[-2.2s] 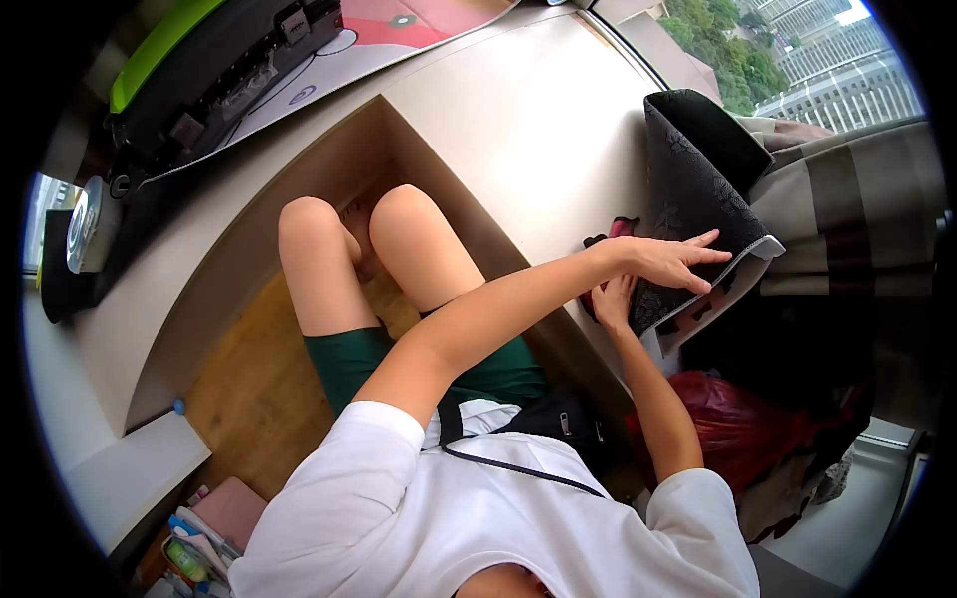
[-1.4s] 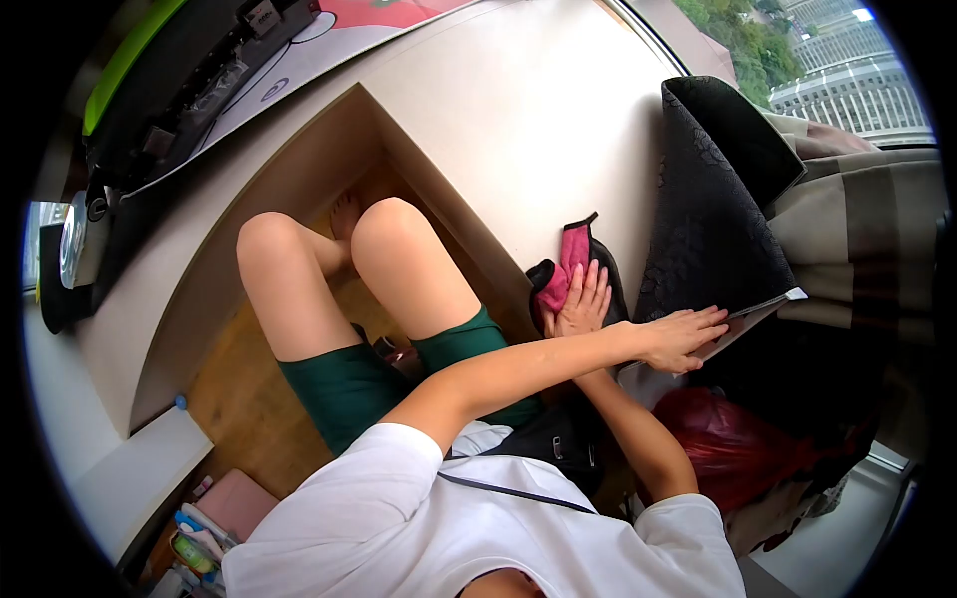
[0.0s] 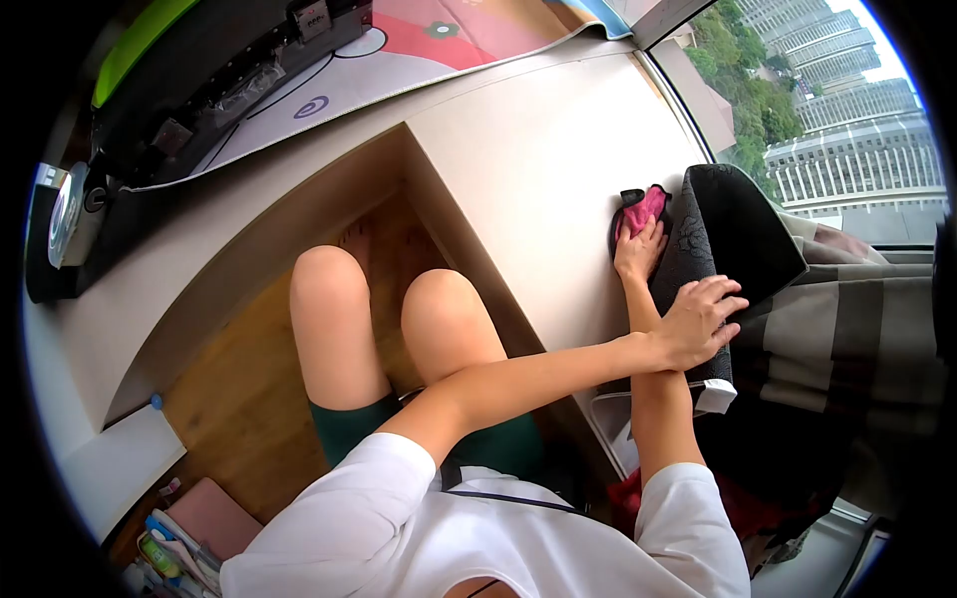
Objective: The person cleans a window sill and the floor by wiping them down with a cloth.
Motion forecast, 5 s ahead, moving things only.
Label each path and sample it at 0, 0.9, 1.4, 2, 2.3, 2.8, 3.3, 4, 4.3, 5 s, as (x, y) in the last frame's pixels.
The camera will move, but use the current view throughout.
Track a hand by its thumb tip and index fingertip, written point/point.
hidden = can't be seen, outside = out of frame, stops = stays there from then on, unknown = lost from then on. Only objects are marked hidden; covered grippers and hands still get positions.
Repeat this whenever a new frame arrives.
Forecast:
pink and dark gray cleaning cloth: (640, 217) (527, 199) (600, 130) (635, 159) (554, 142) (484, 138) (624, 157) (531, 198) (470, 142) (552, 76)
left hand: (734, 331)/(742, 304) outside unknown
right hand: (624, 223)/(651, 216) (490, 191)/(533, 172) (573, 126)/(600, 111) (611, 148)/(643, 147) (528, 147)/(564, 123) (462, 165)/(468, 117) (599, 158)/(627, 145) (489, 216)/(521, 176) (432, 174)/(448, 123) (522, 68)/(541, 51)

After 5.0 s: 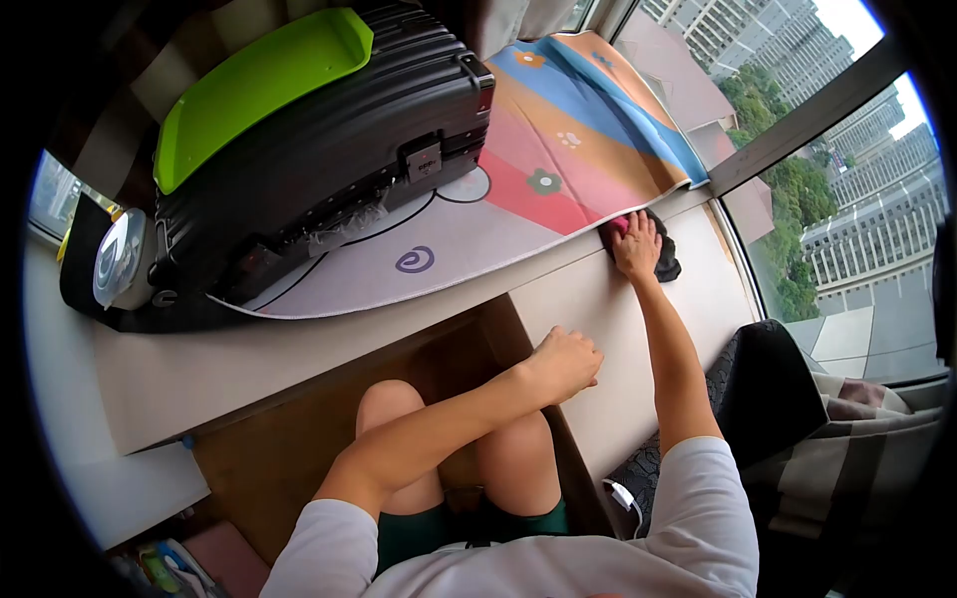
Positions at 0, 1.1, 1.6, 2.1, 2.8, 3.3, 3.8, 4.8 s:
pink and dark gray cleaning cloth: (639, 242) (453, 307) (331, 330) (289, 347) (216, 385) (354, 343) (303, 364) (294, 355)
left hand: (591, 381)/(581, 363) (395, 353)/(390, 331) (292, 363)/(286, 340) (264, 388)/(255, 369) (230, 415)/(206, 377) (353, 362)/(345, 330) (312, 395)/(304, 355) (308, 378)/(300, 342)
right hand: (613, 231)/(631, 211) (401, 328)/(392, 296) (310, 349)/(290, 311) (282, 367)/(258, 328) (227, 413)/(206, 397) (349, 373)/(331, 351) (302, 390)/(288, 364) (306, 384)/(281, 356)

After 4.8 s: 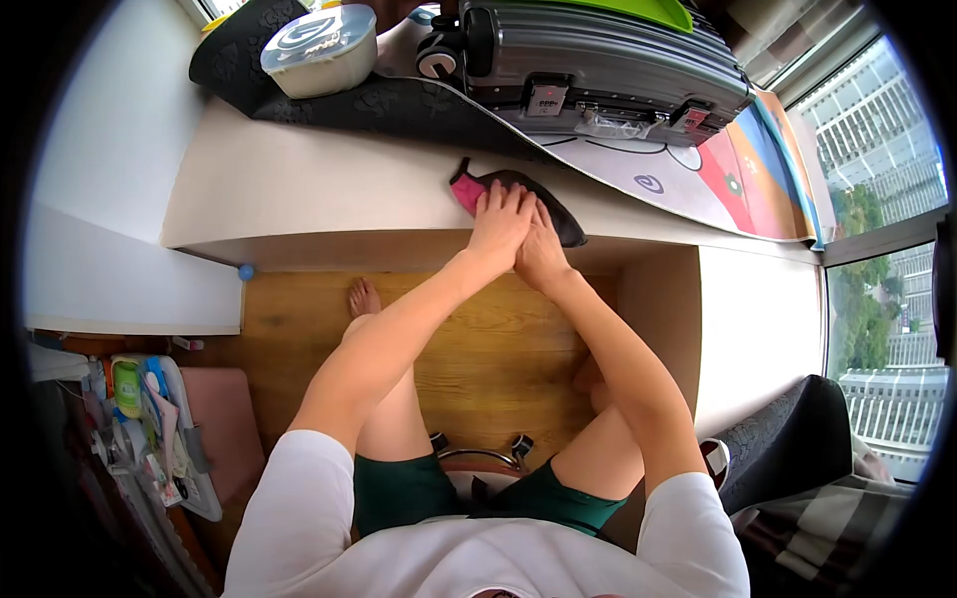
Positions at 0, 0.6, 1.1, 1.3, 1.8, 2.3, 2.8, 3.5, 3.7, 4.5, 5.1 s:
pink and dark gray cleaning cloth: (513, 202) (553, 216) (404, 217) (412, 214) (559, 218) (589, 224) (459, 214) (435, 207) (503, 199) (533, 212) (424, 198)
left hand: (509, 231)/(528, 193) (504, 511)/(481, 496) outside outside outside outside (356, 560)/(335, 560) (426, 238)/(441, 179) (493, 237)/(515, 189) (518, 242)/(540, 187) (402, 228)/(416, 187)
right hand: (507, 235)/(500, 196) (532, 242)/(531, 189) (392, 256)/(372, 207) (408, 251)/(382, 206) (547, 242)/(542, 191) (570, 243)/(584, 192) (440, 254)/(424, 200) (426, 243)/(410, 206) (497, 242)/(481, 203) (518, 236)/(511, 206) (436, 233)/(430, 192)

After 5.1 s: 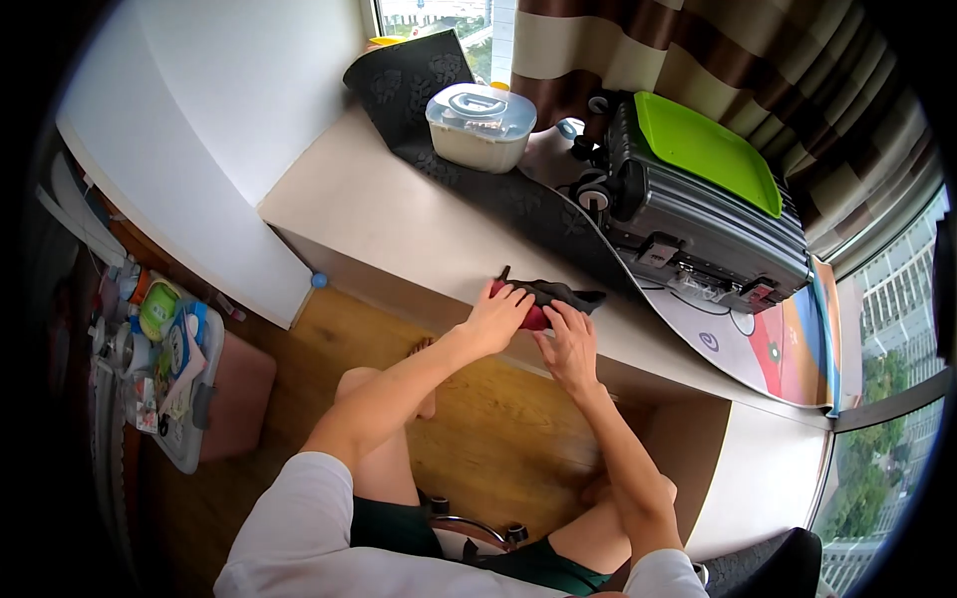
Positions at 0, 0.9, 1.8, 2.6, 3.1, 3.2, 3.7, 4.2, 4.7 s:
pink and dark gray cleaning cloth: (541, 302) (510, 256) (514, 296) (501, 296) (472, 271) (467, 259) (454, 219) (452, 245) (458, 292)
left hand: (512, 319)/(537, 290) (515, 274)/(521, 246) (504, 324)/(518, 296) (489, 325)/(501, 296) (455, 298)/(472, 269) (450, 286)/(467, 256) (446, 239)/(461, 210) (436, 267)/(450, 246) (441, 315)/(456, 287)
right hand: (541, 335)/(551, 300) (524, 273)/(531, 248) (517, 322)/(529, 295) (507, 313)/(507, 295) (469, 312)/(479, 267) (467, 297)/(475, 254) (461, 251)/(468, 212) (458, 282)/(459, 242) (475, 332)/(466, 288)

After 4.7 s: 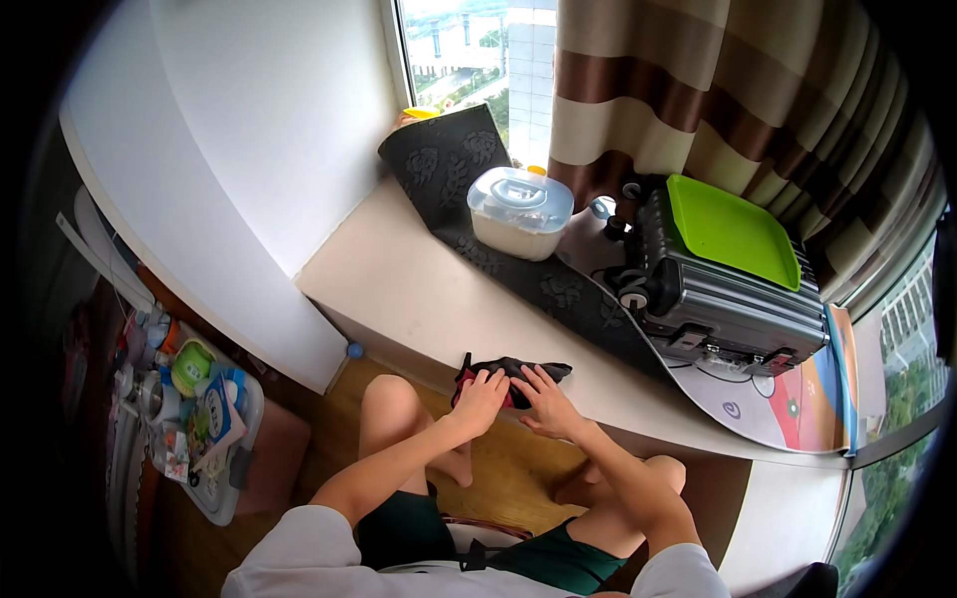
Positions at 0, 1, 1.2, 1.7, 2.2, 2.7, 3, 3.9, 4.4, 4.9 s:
pink and dark gray cleaning cloth: (505, 381) (441, 274) (442, 280) (480, 354) (546, 387) (543, 350) (452, 300) (331, 285) (396, 315) (534, 371)
left hand: (489, 403)/(503, 377) (430, 290)/(439, 266) (431, 294)/(440, 274) (462, 373)/(477, 346) (567, 423)/(570, 380) (553, 375)/(557, 347) (466, 312)/(458, 292) (338, 287)/(323, 286) (410, 320)/(386, 312) (551, 396)/(522, 370)
right hand: (521, 418)/(513, 379) (488, 357)/(488, 325) (509, 381)/(506, 353) (528, 439)/(520, 402) (574, 397)/(581, 398) (575, 389)/(585, 381) (567, 396)/(577, 389) (555, 389)/(564, 380) (555, 401)/(563, 390) (578, 415)/(589, 401)

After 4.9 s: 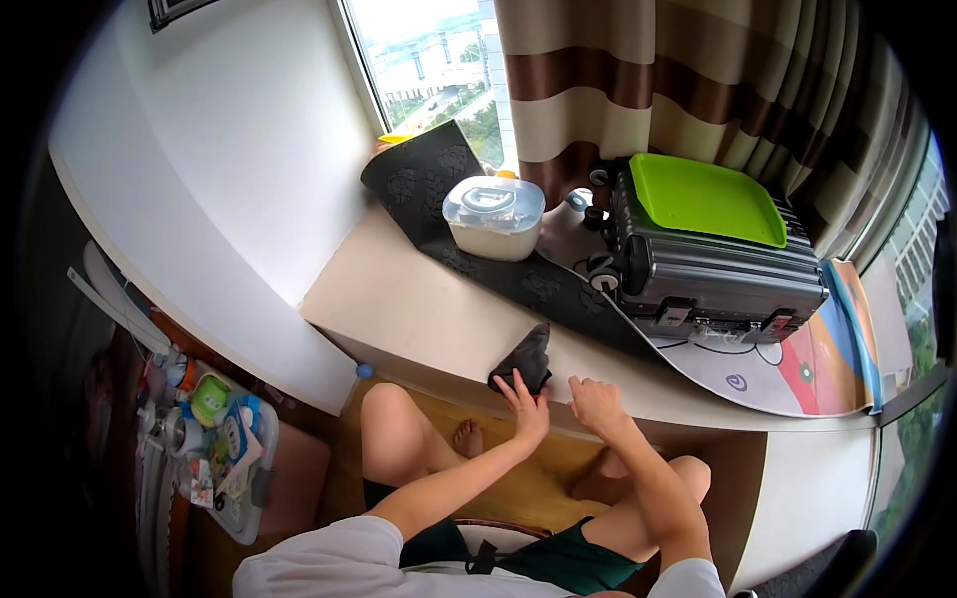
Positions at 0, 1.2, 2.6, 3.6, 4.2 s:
pink and dark gray cleaning cloth: (523, 366) (643, 408) (575, 378) (574, 367) (545, 369)
left hand: (543, 389)/(512, 367) (654, 446)/(642, 408) (562, 403)/(580, 371) (561, 386)/(573, 366) (527, 381)/(540, 359)
right hand: (570, 404)/(579, 389) (652, 435)/(662, 395) (583, 417)/(590, 382) (572, 401)/(572, 372) (534, 387)/(541, 364)

